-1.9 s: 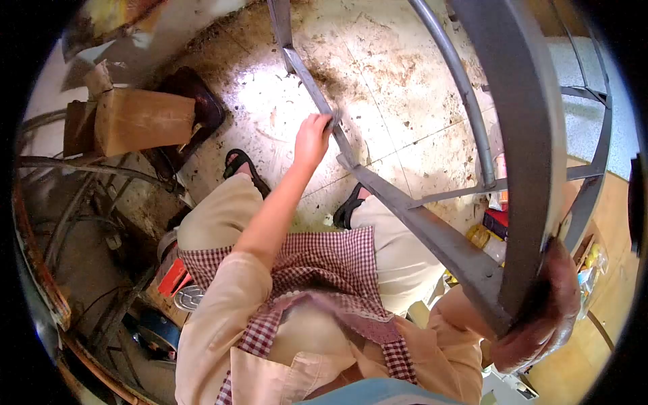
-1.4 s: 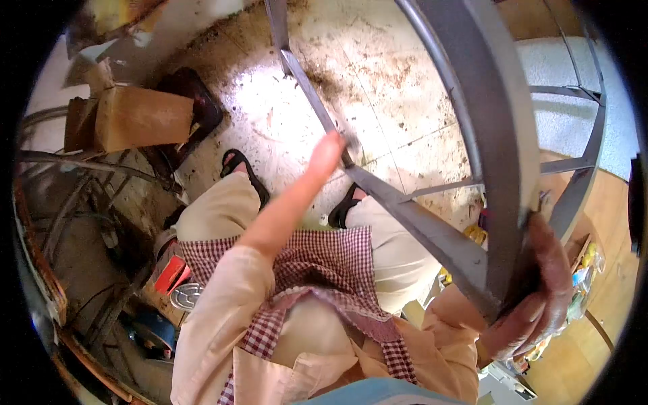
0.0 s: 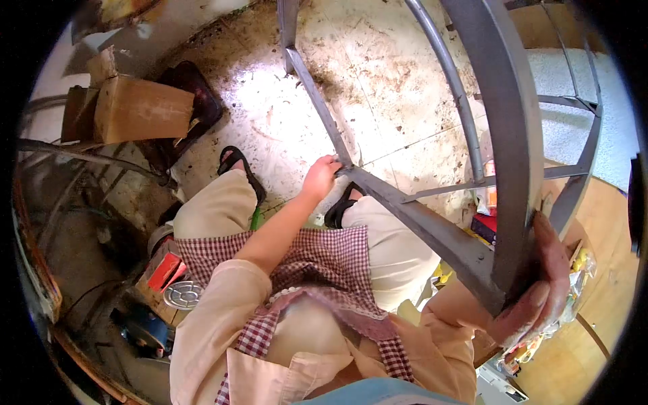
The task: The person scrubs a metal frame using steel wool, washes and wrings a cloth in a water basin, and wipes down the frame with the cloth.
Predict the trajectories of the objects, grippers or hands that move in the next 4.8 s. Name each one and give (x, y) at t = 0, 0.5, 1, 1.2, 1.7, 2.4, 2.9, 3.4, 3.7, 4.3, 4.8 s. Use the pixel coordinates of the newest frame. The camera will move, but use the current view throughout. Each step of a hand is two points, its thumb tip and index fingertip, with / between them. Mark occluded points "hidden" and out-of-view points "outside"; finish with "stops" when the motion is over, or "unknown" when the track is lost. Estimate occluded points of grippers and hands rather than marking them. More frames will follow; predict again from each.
steel wool scrubber: (335, 165) (357, 161) (101, 320) hidden hidden hidden hidden hidden hidden hidden hidden
grey metal frame: (484, 147) (461, 70) (480, 34) stops
left hand: (334, 172)/(340, 165) (348, 173)/(350, 163) (113, 352)/(90, 348) unknown
right hand: (545, 295)/(534, 223) (546, 273)/(547, 215) (284, 390)/(256, 401) (243, 365)/(215, 363) (262, 302)/(250, 288) (276, 270)/(266, 255) unknown

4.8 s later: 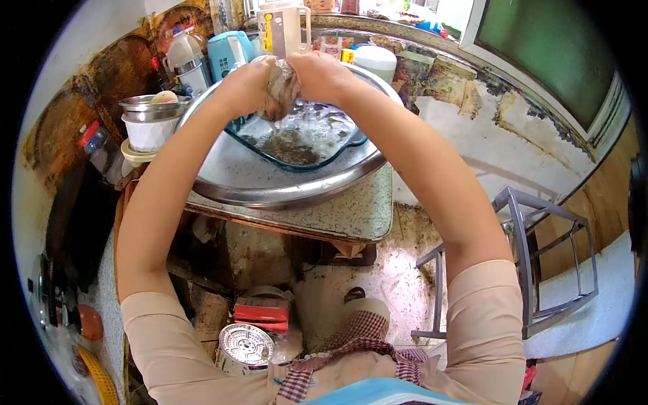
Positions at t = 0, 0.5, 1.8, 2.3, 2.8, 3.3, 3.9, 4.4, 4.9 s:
grey-beige cloth: (280, 87) (296, 72) (302, 72) (277, 77) (285, 74) (540, 126) (594, 294) (591, 333) (566, 345)
left hand: (274, 106)/(281, 72) (285, 90)/(307, 46) (285, 85)/(297, 57) (279, 89)/(286, 61) (252, 68)/(277, 49) (538, 145)/(523, 115) (597, 274)/(595, 269) (604, 311)/(605, 299) (555, 329)/(557, 324)
right hand: (298, 79)/(287, 64) (292, 84)/(297, 80) (300, 91)/(310, 68) (294, 75)/(293, 68) (286, 103)/(289, 86) (542, 105)/(530, 101) (592, 299)/(599, 282) (585, 347)/(582, 343) (558, 338)/(563, 327)

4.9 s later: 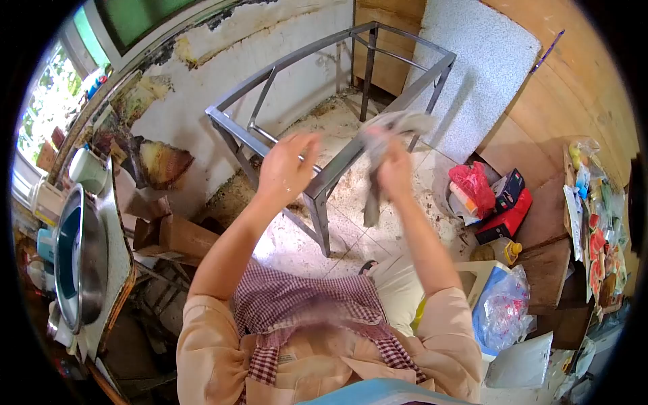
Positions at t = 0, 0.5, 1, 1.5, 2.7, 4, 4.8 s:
grey-beige cloth: (385, 147) (418, 95) (347, 162) (347, 192) (292, 237) (308, 222) (308, 259)
grey metal frame: (334, 116) (333, 118) (320, 116) (315, 127) (268, 150) (307, 153) (351, 159)
left hand: (328, 157)/(328, 149) (318, 171)/(314, 173) (307, 166)/(305, 154) (299, 164)/(305, 147) (288, 237)/(285, 221) (323, 235)/(327, 223) (306, 252)/(315, 253)
right hand: (380, 147)/(370, 132) (404, 97)/(399, 90) (327, 175)/(314, 165) (317, 199)/(328, 180) (315, 216)/(301, 197) (324, 146)/(320, 150) (321, 246)/(315, 253)

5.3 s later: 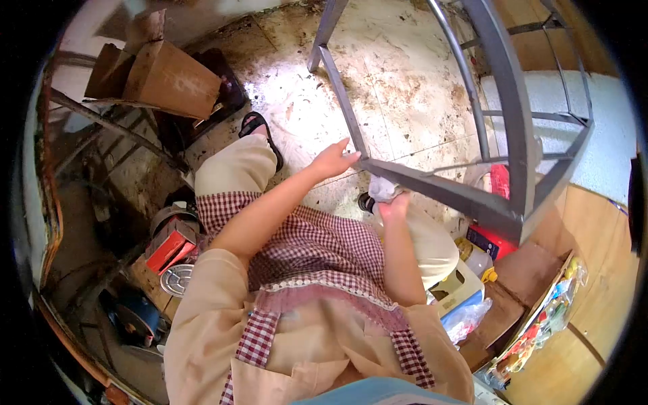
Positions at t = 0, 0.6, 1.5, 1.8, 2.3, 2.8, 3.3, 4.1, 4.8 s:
grey-beige cloth: (384, 188) (366, 131) (335, 54) (363, 138) (354, 102) (335, 170) (362, 183) (351, 177) (356, 186)
grey metal frame: (476, 116) (477, 126) (472, 107) (474, 115) (475, 119) (471, 117) (467, 113) (465, 118) (457, 100)
left hand: (361, 154)/(346, 140) (368, 154)/(352, 150) (329, 61)/(336, 50) (353, 143)/(364, 131) (347, 109)/(355, 101) (332, 177)/(335, 165) (358, 176)/(357, 178) (362, 161)/(361, 165) (344, 174)/(353, 179)
right hand: (406, 177)/(390, 166) (371, 154)/(355, 149) (382, 159)/(389, 157) (381, 162)/(390, 160) (381, 161)/(389, 160) (381, 165)/(388, 165) (382, 165)/(390, 163) (389, 176)/(403, 173) (380, 179)/(395, 170)

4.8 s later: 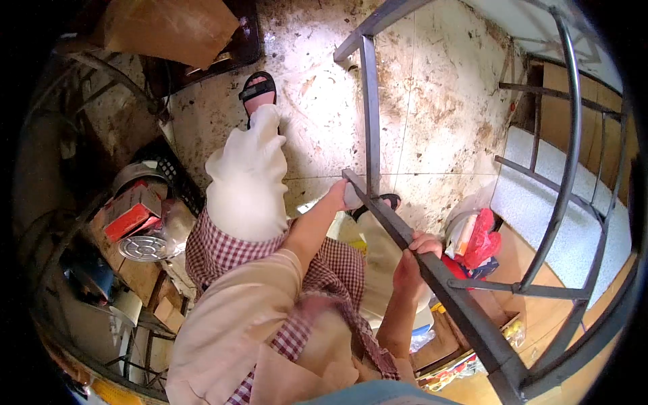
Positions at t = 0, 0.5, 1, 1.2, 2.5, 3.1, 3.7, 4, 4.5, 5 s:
grey-beige cloth: (351, 194) (354, 76) (376, 121) (389, 61) (453, 8) (388, 33) (384, 40) (357, 51) (371, 46) (391, 69)
grey metal frame: (511, 197) (513, 186) (518, 186) (520, 189) (531, 186) (525, 163) (497, 128) (501, 140) (497, 160) (495, 167)
left hand: (344, 178)/(351, 184) (353, 72)/(342, 61) (385, 146)/(388, 129) (386, 83)/(389, 75) (446, 19)/(440, 5) (398, 32)/(384, 31) (388, 29)/(383, 20) (357, 38)/(352, 34) (373, 40)/(371, 35) (419, 61)/(420, 62)
right hand: (401, 252)/(420, 250) (392, 253)/(404, 256) (391, 252)/(405, 254) (393, 251)/(406, 254) (398, 244)/(409, 248) (387, 142)/(402, 134) (467, 25)/(467, 29) (481, 32)/(487, 40) (504, 67)/(513, 80) (464, 66)/(480, 80)

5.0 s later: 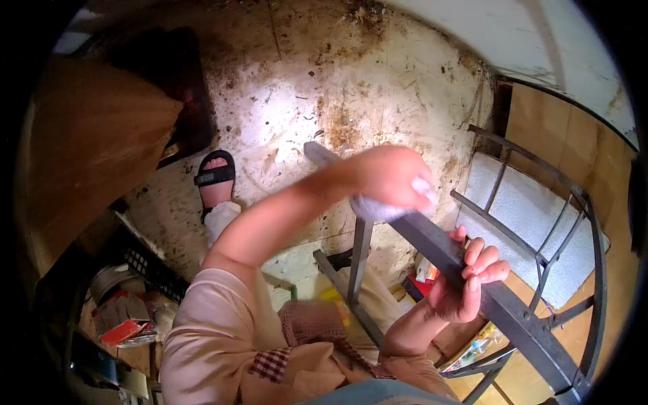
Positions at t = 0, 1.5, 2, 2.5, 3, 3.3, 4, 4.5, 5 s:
grey-beige cloth: (383, 206) (461, 253) (449, 216) (535, 371) outside outside outside outside (495, 391)
grey metal frame: (471, 283) (491, 313) (502, 292) (506, 292) (504, 290) (504, 290) (504, 290) (504, 290) (510, 290)
left hand: (417, 204)/(414, 190) (540, 331)/(558, 305) (538, 321)/(556, 294) (549, 346)/(564, 299) outside unknown
right hand: (472, 278)/(482, 280) (459, 265)/(461, 244) (454, 228)/(449, 204) (533, 381)/(549, 353) outside outside outside outside (490, 392)/(500, 391)

